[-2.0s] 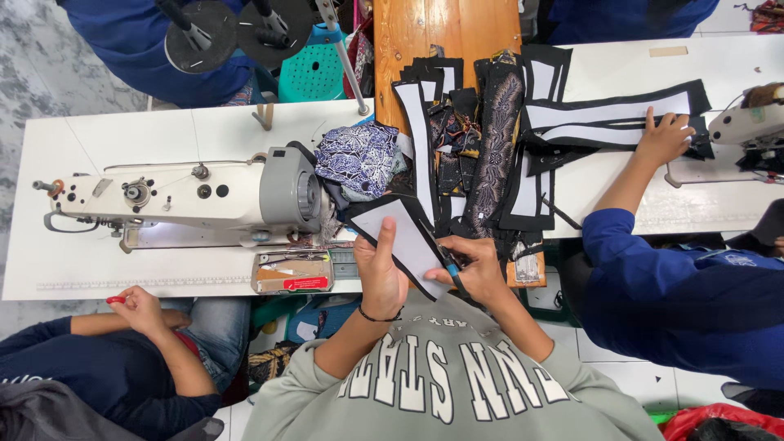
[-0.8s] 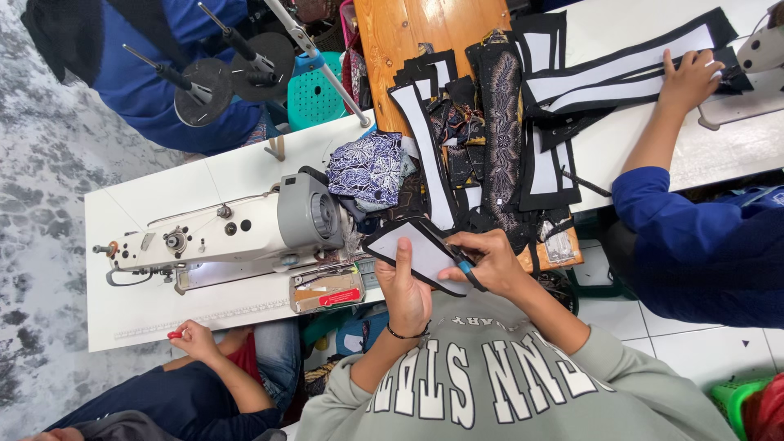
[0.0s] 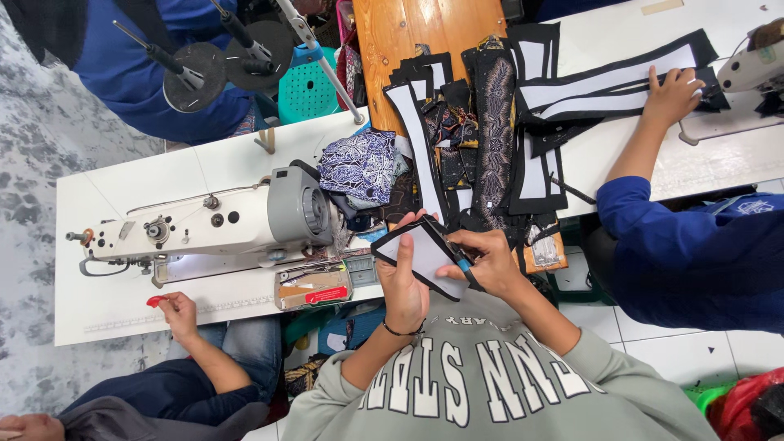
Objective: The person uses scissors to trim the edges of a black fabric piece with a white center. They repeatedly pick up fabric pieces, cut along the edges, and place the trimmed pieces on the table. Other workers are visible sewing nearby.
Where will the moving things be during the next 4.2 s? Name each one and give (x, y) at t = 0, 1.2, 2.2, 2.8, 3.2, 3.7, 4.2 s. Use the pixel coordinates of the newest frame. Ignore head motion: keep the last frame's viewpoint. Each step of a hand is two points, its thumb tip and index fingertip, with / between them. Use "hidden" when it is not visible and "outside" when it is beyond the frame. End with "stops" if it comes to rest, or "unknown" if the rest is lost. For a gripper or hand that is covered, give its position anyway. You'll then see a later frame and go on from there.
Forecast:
blue-handled scissors: (459, 260) (482, 239) (469, 231) (499, 196) (466, 244) (450, 257) (448, 255)
narrow-edged black fabric strip with white center: (420, 255) (411, 250) (407, 258) (429, 240) (400, 236) stops
left hand: (405, 237)/(411, 215) (392, 225)/(412, 205) (404, 241)/(417, 250) (429, 269)/(439, 251) (395, 231)/(412, 223) (386, 229)/(409, 215) (384, 228)/(404, 216)
right hand: (437, 274)/(445, 245) (459, 248)/(457, 225) (437, 241)/(440, 214) (460, 210)/(475, 186) (440, 257)/(438, 227) (427, 277)/(435, 239) (431, 277)/(435, 246)

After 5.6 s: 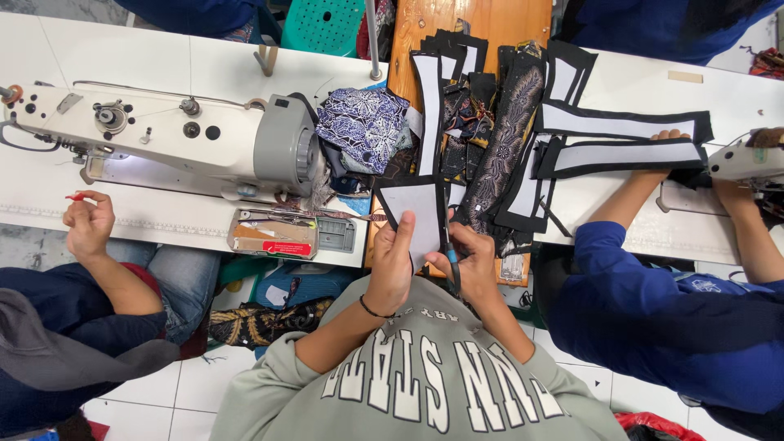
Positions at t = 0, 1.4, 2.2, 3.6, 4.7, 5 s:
blue-handled scissors: (450, 250) (450, 249) (450, 248) (457, 241) (488, 257) (487, 246)
narrow-edged black fabric strip with white center: (414, 217) (413, 218) (416, 220) (412, 224) (439, 82) (451, 76)
left hand: (407, 213)/(438, 208) (407, 215)/(438, 209) (408, 219)/(432, 223) (401, 221)/(426, 208) (444, 21)/(448, 27) (471, 23)/(472, 28)
right hand: (423, 257)/(437, 238) (423, 255)/(438, 239) (422, 254)/(436, 238) (431, 251)/(440, 237) (468, 257)/(477, 247) (469, 249)/(478, 240)

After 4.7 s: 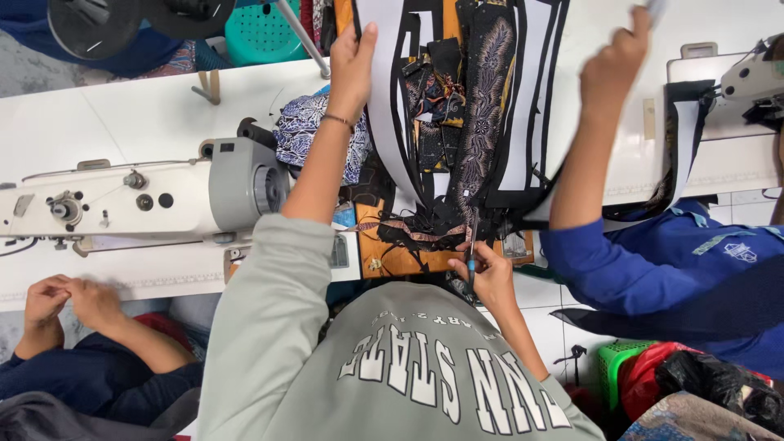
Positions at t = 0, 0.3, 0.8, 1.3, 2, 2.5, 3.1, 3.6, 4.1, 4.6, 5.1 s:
blue-handled scissors: (472, 258) (472, 245) (534, 201) (579, 132) (529, 214) (503, 103) (525, 327) (509, 230) (525, 232) (575, 246) (502, 239)
narrow-edged black fabric strip with white center: (383, 86) (402, 66) (478, 190) (446, 160) (452, 128) (399, 109) (413, 117) (425, 143) stops
wide-edged black fabric strip with white center: (527, 92) (527, 92) (527, 92) (527, 92) (527, 92) (527, 92) (527, 92) (527, 92) (527, 92) (516, 194) (437, 236)
left hand: (372, 18)/(380, 21) (410, 6)/(414, 9) (479, 214)/(469, 205) (375, 220)/(370, 214) (394, 103)/(384, 96) (389, 173)/(388, 173) (408, 191)/(401, 187) (403, 230)/(381, 203) (469, 254)/(466, 216) (481, 235)/(490, 233) (406, 262)/(422, 247)
right hand: (451, 262)/(460, 250) (452, 251)/(461, 239) (492, 211)/(511, 191) (539, 136)/(565, 120) (503, 216)/(517, 204) (482, 108)/(501, 84) (508, 337)/(512, 325) (507, 232)/(518, 218) (517, 219)/(529, 213) (548, 243)/(556, 234) (501, 214)/(493, 217)

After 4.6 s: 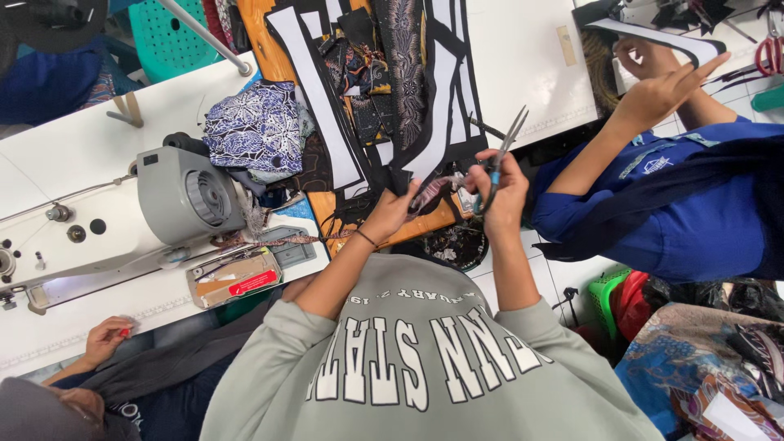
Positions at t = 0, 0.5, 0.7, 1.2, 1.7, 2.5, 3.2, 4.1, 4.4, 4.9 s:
blue-handled scissors: (497, 163) (443, 181) (440, 145) (350, 231) (353, 238) (395, 190) (456, 183) (396, 279) (384, 283) (386, 268)
wide-edged black fabric strip with white center: (435, 129) (367, 202) (325, 224) (230, 192) (252, 198) (199, 250) (351, 253) (258, 248) (262, 257) (260, 262)
left hand: (415, 181)/(426, 177) (335, 223)/(350, 205) (276, 261)/(312, 239) (244, 237)/(282, 205) (254, 229)/(264, 214) (93, 285)/(124, 237) (352, 225)/(357, 179) (233, 249)/(224, 188) (243, 255)/(232, 195) (242, 260)/(234, 197)
right hand: (471, 167)/(478, 157) (434, 156)/(430, 162) (415, 145)/(422, 143) (334, 246)/(343, 214) (339, 251)/(346, 234) (403, 183)/(380, 190) (422, 199)/(433, 184) (381, 309)/(369, 261) (365, 310)/(358, 260) (365, 290)/(361, 251)

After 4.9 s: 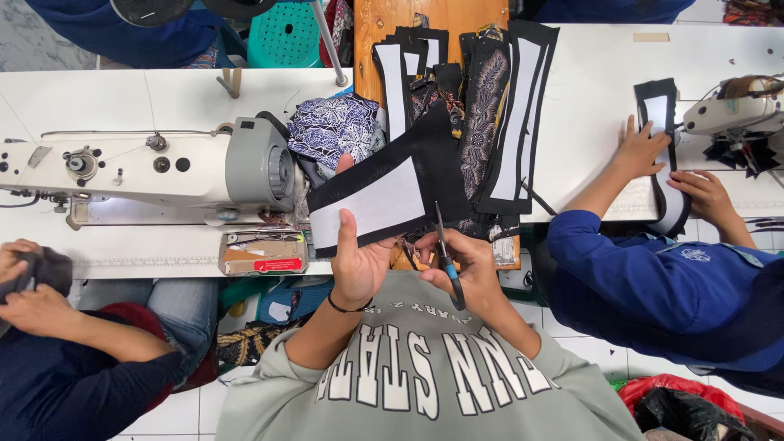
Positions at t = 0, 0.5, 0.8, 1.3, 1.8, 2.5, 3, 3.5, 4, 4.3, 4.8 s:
blue-handled scissors: (447, 260) (453, 254) (460, 261) (467, 252) (473, 251) (452, 215) (463, 202) (478, 206) stops
wide-edged black fabric strip with white center: (377, 202) (388, 191) (390, 191) (354, 170) (362, 171) (328, 198) (358, 178) (374, 165) (368, 162) (373, 166) (385, 167)
left hand: (340, 209)/(344, 160) (375, 207)/(389, 184) (377, 206)/(396, 188) (341, 187)/(369, 164) (354, 186)/(382, 169) (321, 207)/(328, 182) (349, 181)/(355, 165) (367, 163)/(375, 153) (362, 161)/(374, 153) (366, 165)/(377, 155) (377, 166)/(391, 158)
right hand: (417, 277)/(420, 244) (416, 261)/(421, 240) (418, 262)/(423, 238) (425, 257)/(436, 224) (436, 258)/(440, 239) (430, 223)/(454, 205) (451, 227)/(462, 208) (662, 319)/(686, 322) (683, 353)/(711, 361) (684, 325)/(720, 319) outside

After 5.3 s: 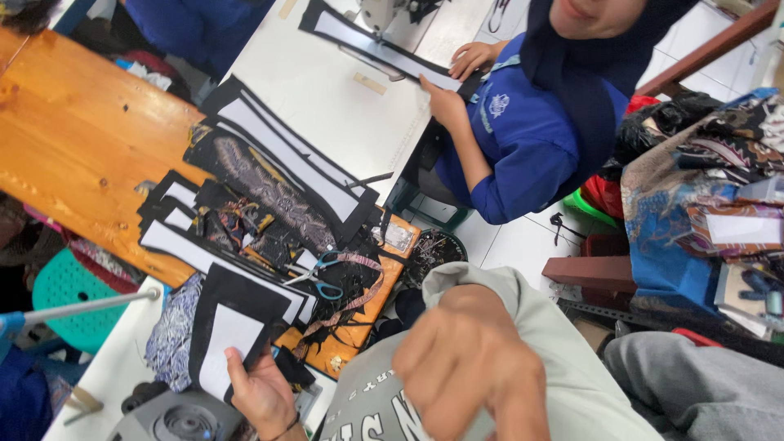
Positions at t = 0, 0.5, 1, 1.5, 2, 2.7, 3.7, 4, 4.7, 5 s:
blue-handled scissors: (315, 274) (316, 280) (316, 266) (316, 283) (311, 341) (301, 334) (309, 331) (310, 329) (314, 327) (315, 324)
wide-edged black fabric strip with white center: (232, 339) (187, 363) (178, 385) (174, 388) (178, 396) (201, 379) (213, 372) (214, 375) (227, 366) (228, 366)
left hand: (223, 349)/(228, 322) (188, 385)/(195, 354) (184, 407)/(188, 370) (178, 415)/(186, 366) (181, 426)/(185, 372) (205, 403)/(215, 351) (215, 397)/(234, 340) (217, 398)/(231, 343) (230, 386)/(240, 340) (232, 385)/(242, 341)
right hand: (512, 430)/(508, 399) (327, 286)/(315, 281) (325, 272)/(310, 256) (327, 302)/(301, 282) (318, 376)/(291, 346) (304, 368)/(281, 339) (309, 366)/(288, 337) (309, 363)/(290, 336) (311, 364)/(291, 332) (311, 361)/(292, 329)

